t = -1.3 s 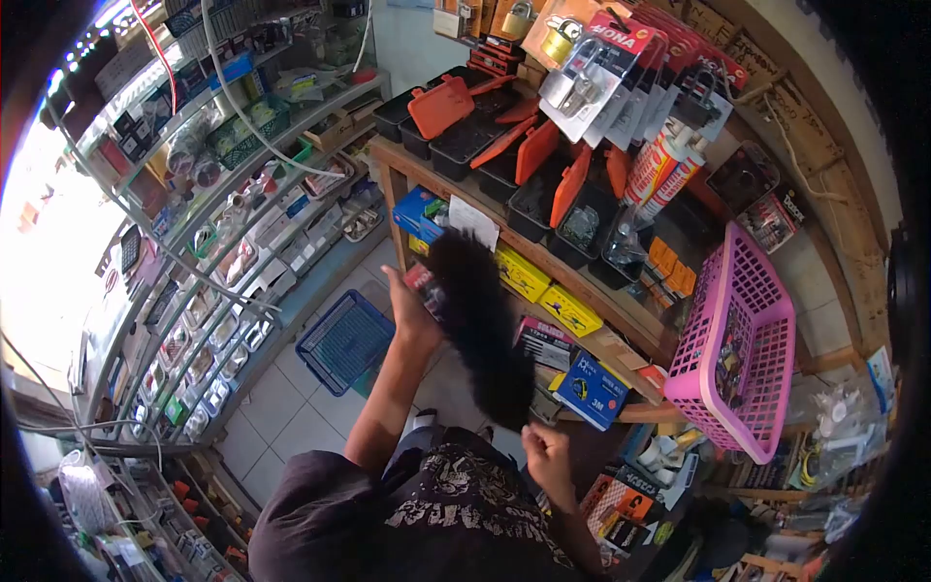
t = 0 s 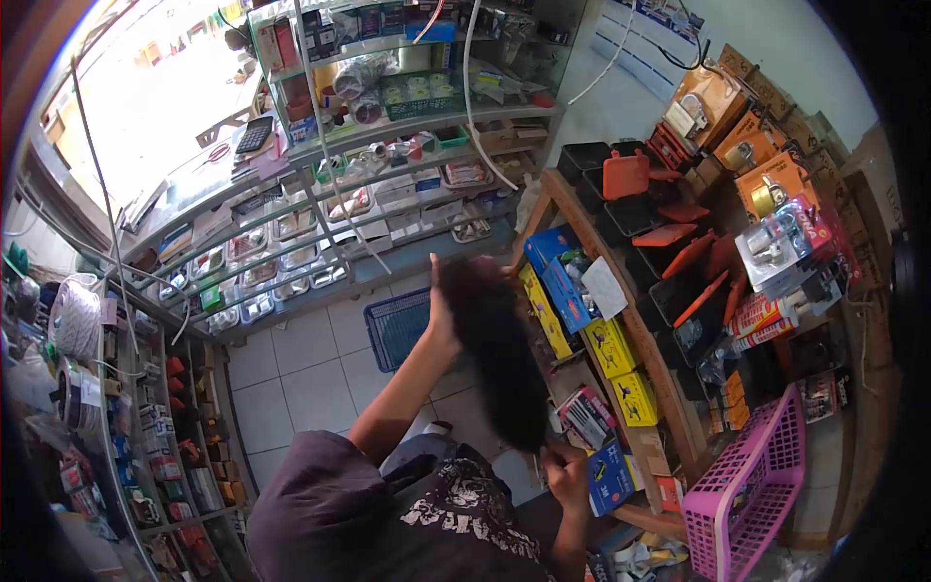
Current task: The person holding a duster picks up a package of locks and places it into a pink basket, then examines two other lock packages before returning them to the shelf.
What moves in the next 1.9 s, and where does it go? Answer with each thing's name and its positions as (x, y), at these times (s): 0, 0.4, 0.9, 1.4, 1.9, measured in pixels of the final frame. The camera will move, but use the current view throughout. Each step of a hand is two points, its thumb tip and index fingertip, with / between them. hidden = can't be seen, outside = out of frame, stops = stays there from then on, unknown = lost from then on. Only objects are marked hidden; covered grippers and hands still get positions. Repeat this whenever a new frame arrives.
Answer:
black feather duster: (498, 356) (531, 340) (492, 341) (489, 345) (454, 341)
small red and white package: hidden (472, 317) (451, 305) (440, 299) hidden
left hand: (433, 253)/(496, 256) (415, 275)/(455, 292) (444, 296)/(462, 298) (411, 273)/(456, 272) (427, 282)/(473, 292)
right hand: (552, 450)/(550, 451) (550, 439)/(544, 443) (518, 432)/(515, 448) (511, 434)/(513, 445) (491, 422)/(491, 429)

